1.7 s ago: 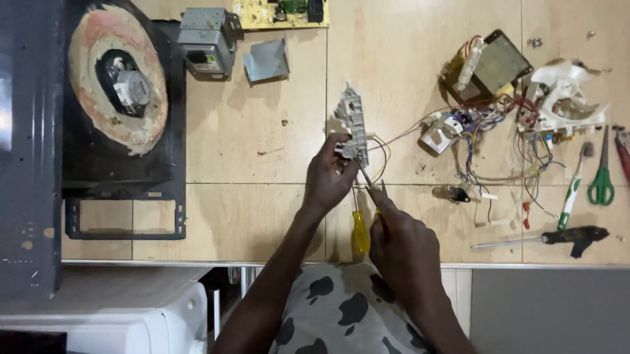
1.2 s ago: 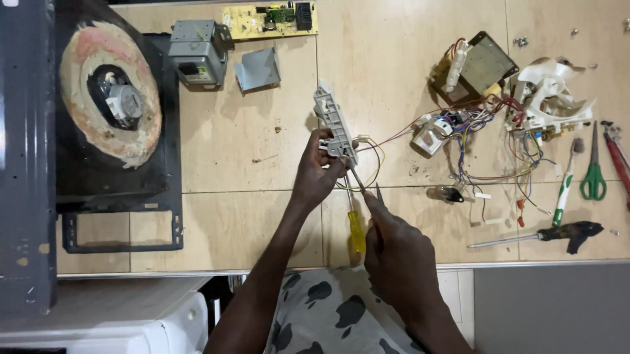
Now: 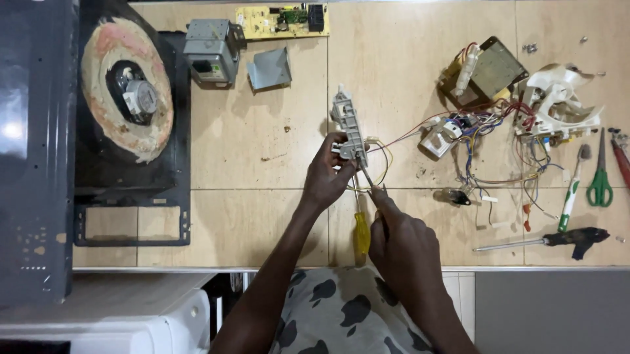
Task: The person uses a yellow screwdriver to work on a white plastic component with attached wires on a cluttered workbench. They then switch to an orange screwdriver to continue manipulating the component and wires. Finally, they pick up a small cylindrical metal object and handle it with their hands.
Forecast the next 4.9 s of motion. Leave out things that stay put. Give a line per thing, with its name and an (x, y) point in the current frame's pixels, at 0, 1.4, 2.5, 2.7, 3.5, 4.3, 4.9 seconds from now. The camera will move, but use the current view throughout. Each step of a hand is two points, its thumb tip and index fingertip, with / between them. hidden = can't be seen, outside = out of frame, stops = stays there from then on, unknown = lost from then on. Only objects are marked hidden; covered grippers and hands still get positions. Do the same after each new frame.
white plastic latch bracket with wires: (349, 128) (354, 134) (347, 130) (345, 128) (342, 133) (337, 127) (330, 122)
large yellow-handled screwdriver: (377, 200) (377, 199) (381, 211) (380, 209) (358, 206) (366, 201) (373, 205)
left hand: (355, 162)/(351, 141) (361, 167)/(352, 148) (355, 163)/(350, 144) (357, 163)/(349, 138) (352, 160)/(342, 148) (349, 159)/(341, 138) (347, 155)/(338, 132)
right hand: (381, 222)/(373, 189) (380, 216)/(371, 189) (388, 224)/(378, 197) (386, 224)/(372, 197) (360, 219)/(360, 190) (365, 217)/(361, 184) (372, 218)/(367, 187)

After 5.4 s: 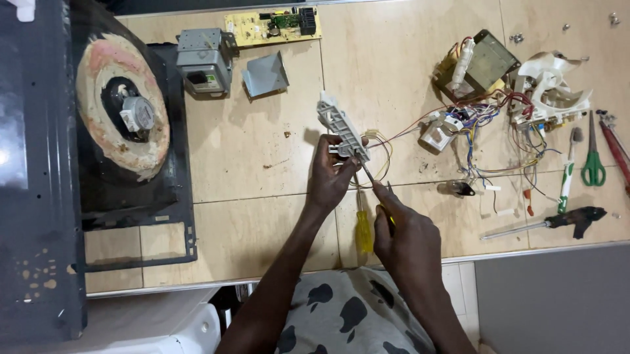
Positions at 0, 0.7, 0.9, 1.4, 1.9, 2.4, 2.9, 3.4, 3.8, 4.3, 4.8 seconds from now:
white plastic latch bracket with wires: (342, 130) (368, 129) (375, 129) (384, 138) (376, 129) (359, 116) (367, 113) (376, 112) (377, 118) (376, 121) (374, 116)
large yellow-handled screwdriver: (382, 200) (389, 196) (384, 195) (380, 201) (385, 204) (390, 202) (389, 192) (388, 186) (379, 192) (374, 193) (380, 190)
left hand: (357, 160)/(347, 147) (365, 159)/(360, 142) (369, 157)/(365, 142) (373, 159)/(371, 148) (375, 153)/(367, 142) (366, 154)/(362, 132) (367, 155)/(363, 130) (368, 154)/(371, 131) (369, 156)/(375, 136) stops
right hand: (383, 214)/(374, 181) (387, 209)/(382, 185) (383, 211)/(382, 187) (375, 233)/(379, 191) (385, 231)/(381, 197) (388, 216)/(380, 183) (387, 205)/(383, 177) (386, 204)/(383, 177) (376, 217)/(379, 183) (371, 220)/(378, 184) (376, 213)/(377, 183)

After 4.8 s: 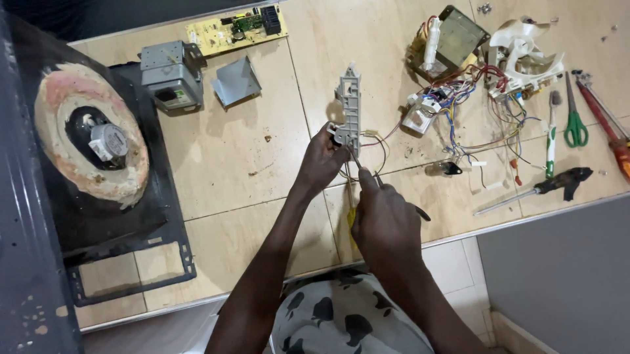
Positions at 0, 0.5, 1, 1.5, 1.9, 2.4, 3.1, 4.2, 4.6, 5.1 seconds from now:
white plastic latch bracket with wires: (349, 109) (349, 109) (352, 113) (354, 115) (355, 117) (356, 158) (376, 186) (346, 190) (358, 123) (341, 129)
large yellow-handled screwdriver: (365, 183) (363, 185) (361, 186) (360, 186) (358, 182) (429, 204) (409, 186) (391, 157) (398, 156) (393, 160)
left hand: (349, 151)/(354, 131) (349, 152)/(354, 133) (352, 152)/(357, 132) (351, 151)/(354, 138) (353, 150)/(354, 138) (338, 161)/(346, 152) (333, 167)/(335, 170) (357, 158)/(362, 169) (371, 172)/(345, 141) (345, 154)/(336, 136)
right hand: (364, 206)/(362, 176) (363, 212)/(364, 177) (361, 212)/(363, 176) (360, 211)/(363, 176) (359, 206)/(362, 176) (418, 208)/(416, 211) (393, 194)/(386, 188) (376, 170)/(377, 151) (370, 160)/(375, 159) (383, 170)/(389, 147)

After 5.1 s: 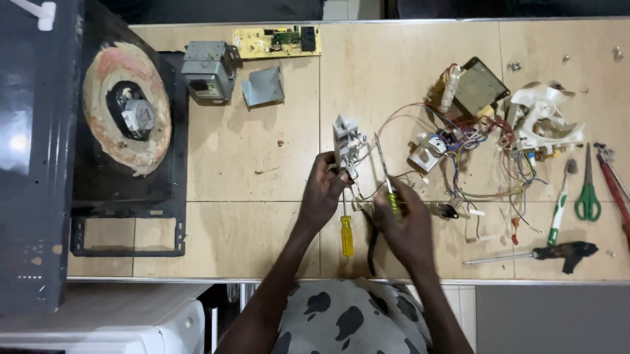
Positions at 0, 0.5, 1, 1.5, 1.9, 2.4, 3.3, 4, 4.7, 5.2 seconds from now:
white plastic latch bracket with wires: (348, 149) (342, 131) (347, 127) (348, 130) (349, 132) (350, 134) (347, 136) (336, 126) stops
large yellow-handled screwdriver: (390, 189) (461, 212) (401, 189) (408, 176) (411, 173) (412, 172) (405, 159) (392, 166) (390, 170) (392, 175)
left hand: (346, 174)/(342, 155) (338, 156)/(343, 140) (338, 151)/(343, 138) (337, 151)/(341, 138) (337, 152)/(342, 138) (339, 153)/(343, 139) (328, 153)/(339, 144) (323, 144)/(335, 138) stops
right hand: (377, 196)/(389, 176) (440, 270)/(450, 188) (390, 176)/(383, 171) (409, 160)/(395, 166) (413, 155)/(398, 163) (415, 155)/(400, 163) (395, 143)/(388, 154) (376, 153)/(376, 161) (376, 158)/(373, 166) (378, 162)/(374, 170)

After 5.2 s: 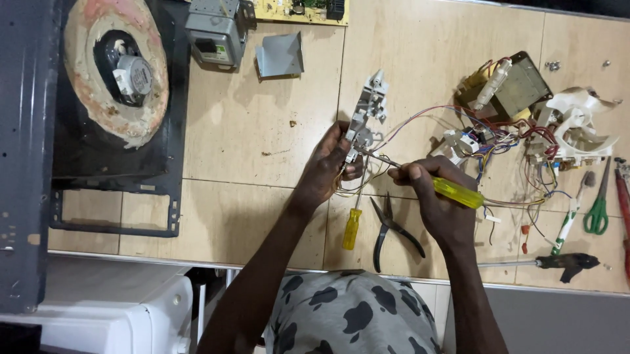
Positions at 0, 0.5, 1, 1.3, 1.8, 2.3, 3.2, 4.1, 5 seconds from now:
white plastic latch bracket with wires: (365, 116) (373, 128) (375, 124) (368, 120) (370, 119) (370, 120) (378, 132) (376, 128) (388, 119)
large yellow-handled screwdriver: (424, 180) (440, 160) (438, 167) (431, 181) (431, 175) (431, 176) (430, 173) (428, 172) (429, 179)
left hand: (348, 134)/(359, 128) (353, 143)/(365, 134) (355, 140)/(365, 136) (353, 139)/(362, 135) (353, 136)/(362, 132) (352, 138)/(361, 131) (353, 144)/(364, 138) (351, 143)/(362, 136) (354, 136)/(371, 139)
right hand: (411, 164)/(403, 172) (433, 143)/(419, 158) (425, 152)/(421, 160) (420, 166)/(414, 172) (433, 160)/(416, 165) (437, 161)/(418, 163) (431, 158)/(412, 163) (432, 158)/(411, 162) (392, 160)/(404, 160)

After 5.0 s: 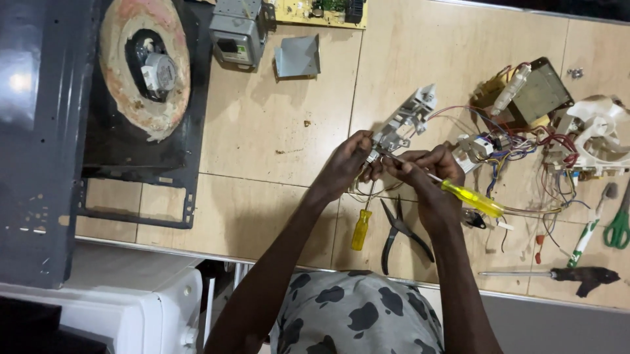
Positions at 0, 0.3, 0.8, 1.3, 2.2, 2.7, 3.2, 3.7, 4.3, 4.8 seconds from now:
white plastic latch bracket with wires: (403, 122) (392, 115) (387, 123) (393, 128) (395, 128) (391, 121) (390, 125) (385, 120) stops
large yellow-handled screwdriver: (442, 184) (443, 184) (440, 180) (440, 180) (444, 177) (449, 148) (449, 154) (446, 145) (446, 167) (443, 173)
left hand: (369, 138)/(385, 142) (363, 136)/(384, 149) (367, 139)/(383, 143) (367, 142)/(385, 144) (369, 141)/(386, 141) (376, 143)/(381, 135) (366, 141)/(376, 135) (366, 136)/(380, 136) stops
right hand: (406, 163)/(417, 164) (410, 163)/(425, 167) (403, 158)/(420, 163) (402, 157)/(420, 164) (400, 160)/(420, 163) (400, 154)/(421, 149) (399, 155)/(419, 152) (395, 150)/(413, 144) (396, 156)/(417, 157) (400, 154)/(417, 161)

